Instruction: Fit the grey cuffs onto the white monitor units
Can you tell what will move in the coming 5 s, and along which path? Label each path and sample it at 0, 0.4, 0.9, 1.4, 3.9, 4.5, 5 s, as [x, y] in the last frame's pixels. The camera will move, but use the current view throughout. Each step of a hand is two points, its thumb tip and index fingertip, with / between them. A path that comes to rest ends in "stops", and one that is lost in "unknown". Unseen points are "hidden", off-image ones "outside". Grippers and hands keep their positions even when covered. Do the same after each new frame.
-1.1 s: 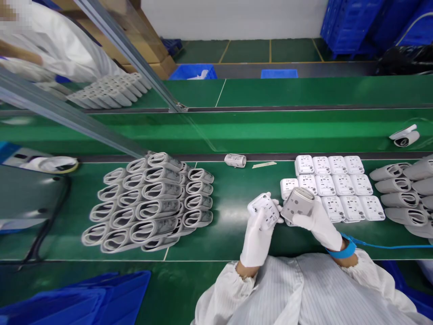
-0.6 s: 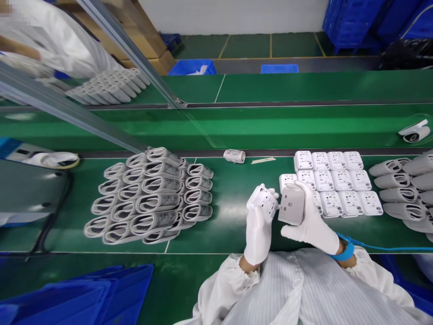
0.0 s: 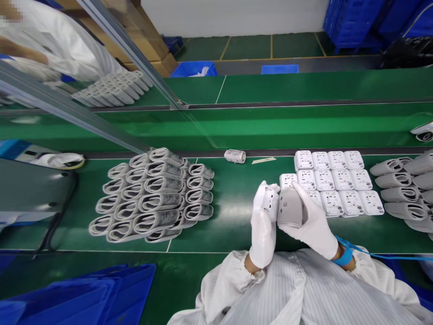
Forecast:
white monitor unit: [269, 202] [276, 200] [283, 198] [281, 195] [265, 215] [259, 202] [260, 195]
grey cuff: [290, 209] [292, 210] [298, 204] [296, 200] [264, 235] [263, 217] [262, 203]
right hand: [279, 222]/[289, 182] [279, 224]/[291, 184] [283, 221]/[289, 181] [288, 214]/[289, 179] [275, 223]/[274, 221] [283, 200]/[273, 197] [267, 215]/[266, 186]

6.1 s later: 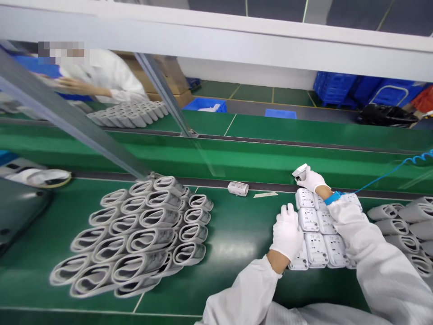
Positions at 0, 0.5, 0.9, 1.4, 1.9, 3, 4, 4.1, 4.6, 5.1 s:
white monitor unit: [300, 171] [321, 175] [355, 182] stops
white monitor unit: [288, 219] [267, 209] [243, 225] [245, 227] [247, 231] [252, 237] [261, 245] [261, 245] stops
grey cuff: [237, 188] [237, 188] [232, 187] [267, 204] [267, 229] [284, 229] [282, 238] [282, 243] [280, 247] [282, 241]
left hand: [298, 226]/[292, 205] [278, 213]/[269, 197] [252, 224]/[251, 211] [251, 225]/[253, 211] [256, 225]/[256, 214] [246, 227]/[252, 210] [255, 232]/[265, 222] [257, 232]/[265, 223] [260, 236]/[267, 227] [263, 234]/[268, 227]

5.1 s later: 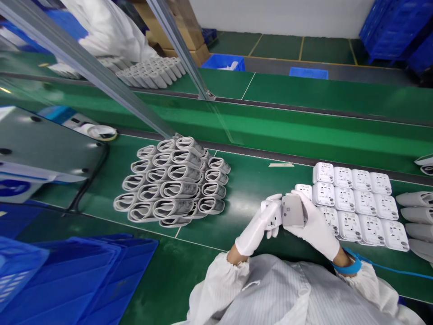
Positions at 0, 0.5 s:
left hand: [276, 202]/[280, 196] [292, 215]/[292, 203]

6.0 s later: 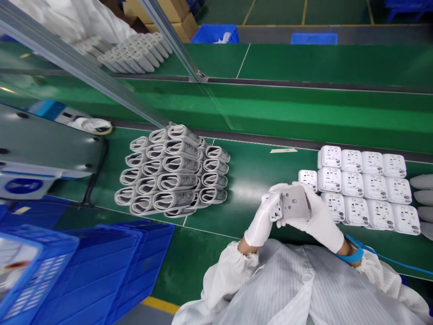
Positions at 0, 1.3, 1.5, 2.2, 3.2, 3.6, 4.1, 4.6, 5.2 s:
white monitor unit: [273, 207] [284, 213] stops
grey cuff: [295, 202] [303, 212] [303, 213] [304, 210] [301, 212] stops
left hand: [282, 195]/[288, 188] [282, 202]/[291, 194] [283, 203]/[291, 195] [280, 203]/[291, 195] [287, 205]/[289, 194] [287, 203]/[289, 193] [289, 205]/[290, 193] [288, 202]/[289, 194] [286, 199]/[288, 191]
right hand: [283, 222]/[290, 186] [298, 219]/[299, 188] [297, 221]/[298, 189] [292, 224]/[298, 186] [295, 220]/[295, 190] [295, 218]/[296, 189] [297, 217]/[297, 188] [298, 216]/[297, 189] [299, 215]/[293, 189]

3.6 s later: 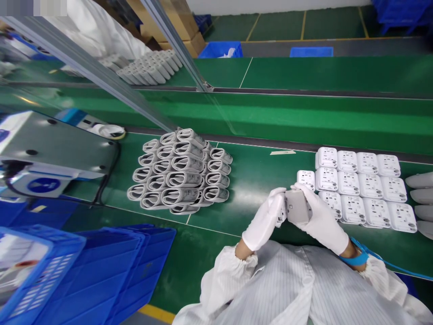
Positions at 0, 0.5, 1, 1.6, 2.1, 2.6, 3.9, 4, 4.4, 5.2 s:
left hand: [283, 197]/[286, 190] [285, 198]/[287, 190] [284, 195]/[287, 191] [282, 193]/[285, 189] [272, 191]/[287, 185] [270, 192]/[288, 187] [278, 194]/[288, 188] [279, 193]/[287, 188] [277, 191]/[286, 188] [281, 194]/[290, 192]

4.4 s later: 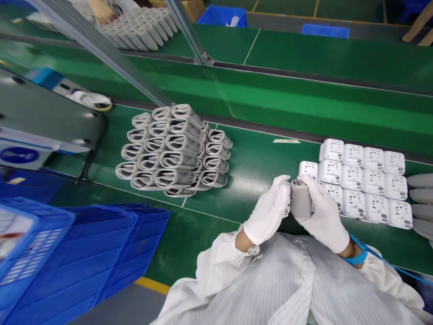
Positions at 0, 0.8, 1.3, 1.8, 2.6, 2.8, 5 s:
white monitor unit: [286, 199] [286, 200] [285, 201] [285, 202] [286, 202] [286, 202] [289, 188]
left hand: [284, 180]/[290, 178] [287, 183]/[294, 182] [283, 188]/[296, 184] [286, 190]/[296, 186] [289, 186]/[295, 189] [290, 186]/[295, 185] [292, 212]/[293, 177]

